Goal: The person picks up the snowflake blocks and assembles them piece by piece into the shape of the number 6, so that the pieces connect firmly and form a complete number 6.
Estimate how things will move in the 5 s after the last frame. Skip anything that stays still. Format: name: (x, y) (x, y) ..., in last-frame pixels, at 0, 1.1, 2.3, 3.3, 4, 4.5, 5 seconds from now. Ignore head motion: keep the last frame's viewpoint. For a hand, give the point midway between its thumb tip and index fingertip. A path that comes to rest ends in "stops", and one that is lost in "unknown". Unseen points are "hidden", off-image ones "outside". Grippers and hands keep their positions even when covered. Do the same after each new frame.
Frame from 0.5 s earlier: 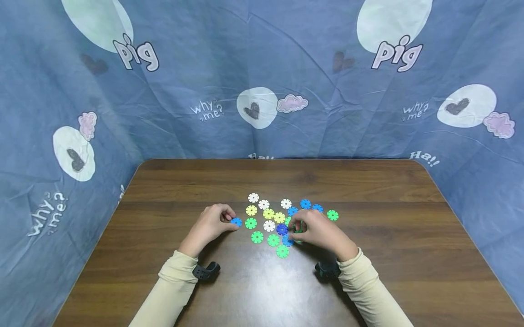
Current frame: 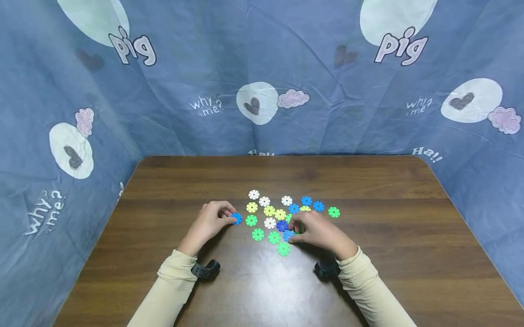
blue snowflake block: (237, 219) (261, 220) (263, 223) (261, 216) stops
blue snowflake block: (288, 236) (273, 218) (271, 225) (270, 216) stops
green snowflake block: (300, 233) (300, 233) (300, 233) (300, 233) (300, 233) (287, 219) (283, 217)
left hand: (230, 217) (252, 216) stops
right hand: (281, 236) (269, 221) (267, 227) (280, 218) (292, 234) (283, 220) (279, 216)

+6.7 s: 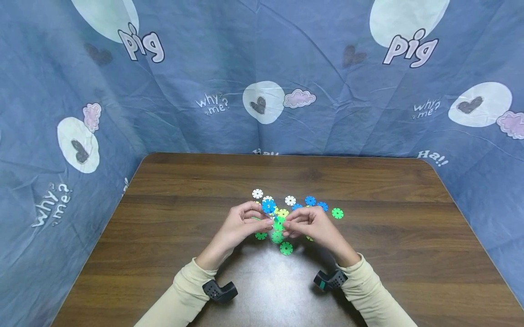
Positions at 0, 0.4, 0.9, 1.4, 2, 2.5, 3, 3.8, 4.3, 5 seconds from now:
blue snowflake block: (269, 206) (266, 207) (259, 201) (258, 201) (258, 202) (260, 202) (261, 202) (260, 203) (256, 200) (256, 199)
blue snowflake block: (274, 216) (271, 216) (266, 210) (264, 210) (264, 211) (267, 211) (267, 211) (266, 212) (263, 209) (262, 209)
green snowflake block: (278, 224) (278, 224) (272, 217) (271, 217) (271, 217) (273, 219) (274, 219) (272, 219) (270, 216) (269, 215)
yellow snowflake block: (309, 238) (309, 238) (309, 238) (311, 234) (296, 219) (286, 218) (284, 221) (282, 222) (280, 217) (278, 217)
right hand: (275, 225) (275, 225) (297, 231) (306, 235) (288, 221) (277, 221) (274, 222) (272, 222) (275, 241) (279, 248)

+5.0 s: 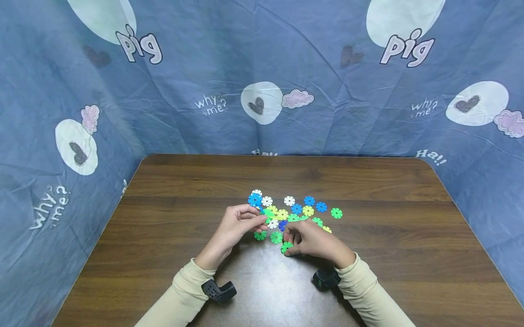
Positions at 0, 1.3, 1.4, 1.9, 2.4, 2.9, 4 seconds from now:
blue snowflake block: (255, 200) (255, 200) (255, 200) (255, 198) (263, 191) (261, 191) (256, 187)
blue snowflake block: (261, 209) (261, 209) (261, 209) (261, 207) (263, 202) (261, 202) (256, 198)
green snowflake block: (268, 215) (268, 216) (268, 216) (268, 215) (263, 211) (261, 211) (257, 207)
yellow snowflake block: (277, 217) (277, 218) (277, 218) (276, 217) (270, 220) (267, 220) (264, 215)
green snowflake block: (287, 247) (287, 217) (287, 218) (284, 219) (277, 227) (275, 226) (271, 222)
right hand: (278, 248) (281, 217) (280, 217) (278, 221) (272, 228) (269, 228) (271, 238)

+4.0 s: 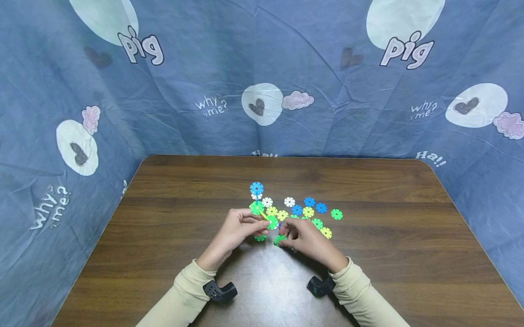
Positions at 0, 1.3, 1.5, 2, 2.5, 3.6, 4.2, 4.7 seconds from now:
blue snowflake block: (256, 199) (259, 196) (259, 196) (262, 196) (257, 192) stops
green snowflake block: (257, 208) (258, 204) (258, 205) (259, 205) (256, 200) stops
yellow snowflake block: (264, 216) (264, 214) (264, 215) (264, 215) (261, 210) stops
green snowflake block: (272, 223) (271, 221) (271, 221) (272, 222) (268, 215) stops
green snowflake block: (279, 240) (282, 224) (281, 225) (280, 225) (278, 220) stops
green snowflake block: (317, 223) hidden hidden hidden hidden (317, 224) (295, 216) (287, 218)
right hand: (271, 239) (274, 225) (273, 227) (273, 227) (277, 220) (310, 225) (290, 214) (283, 218)

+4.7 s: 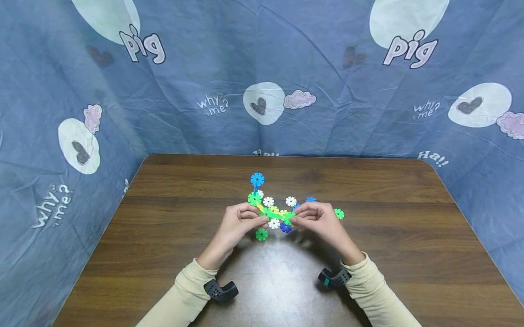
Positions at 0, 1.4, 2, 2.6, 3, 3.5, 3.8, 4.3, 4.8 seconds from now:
blue snowflake block: (257, 179) (255, 185) (259, 182) (272, 174) (267, 177) (262, 173) stops
blue snowflake block: (255, 189) (254, 196) (256, 192) (266, 183) (262, 185) (257, 182) stops
green snowflake block: (255, 199) (254, 205) (255, 201) (261, 191) (257, 193) (252, 189) stops
yellow snowflake block: (260, 207) (261, 214) (260, 210) (263, 201) (258, 204) (253, 199) stops
green snowflake block: (268, 213) (268, 219) (268, 216) (265, 210) (261, 213) (256, 208) stops
green snowflake block: (278, 216) (276, 222) (276, 220) (272, 217) (269, 219) (265, 214) stops
green snowflake block: (289, 218) (285, 223) (284, 221) (279, 222) (276, 224) (273, 219) stops
left hand: (257, 216) (259, 223) (257, 219) (262, 219) (266, 225) (261, 220) stops
right hand: (284, 218) (279, 224) (279, 221) (278, 223) (274, 225) (300, 224) (318, 233) stops

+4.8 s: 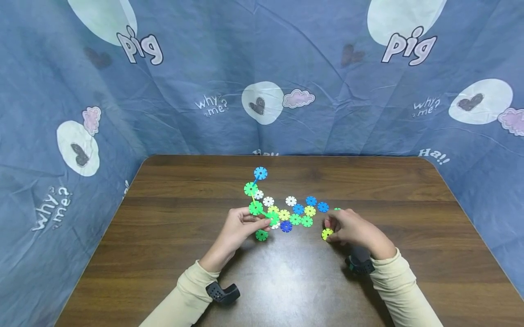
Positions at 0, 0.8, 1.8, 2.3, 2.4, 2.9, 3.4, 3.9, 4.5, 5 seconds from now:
blue snowflake block: (260, 174) (270, 178) (275, 179) (275, 179) (278, 181) (279, 175) (274, 173) stops
blue snowflake block: (255, 182) (265, 185) (269, 186) (269, 186) (272, 187) (272, 181) (266, 178) stops
green snowflake block: (251, 189) (259, 193) (262, 193) (263, 193) (264, 194) (264, 186) (259, 184) stops
yellow snowflake block: (253, 199) (261, 203) (263, 203) (263, 204) (264, 204) (263, 197) (258, 194) stops
green snowflake block: (273, 218) (278, 225) (279, 227) (278, 229) (278, 229) (276, 220) (272, 217) stops
yellow snowflake block: (327, 233) (292, 225) (289, 227) (287, 230) (286, 230) (285, 225) (281, 219) stops
blue snowflake block: (323, 207) (323, 207) (323, 207) (323, 207) (323, 207) (323, 207) (323, 207) (322, 207) (303, 211) (295, 217)
left hand: (261, 219) (267, 227) (267, 228) (267, 229) (267, 229) (268, 226) (264, 222) stops
right hand: (319, 233) (287, 226) (284, 227) (281, 230) (281, 230) (281, 226) (312, 207) (314, 207) (298, 212) (289, 217)

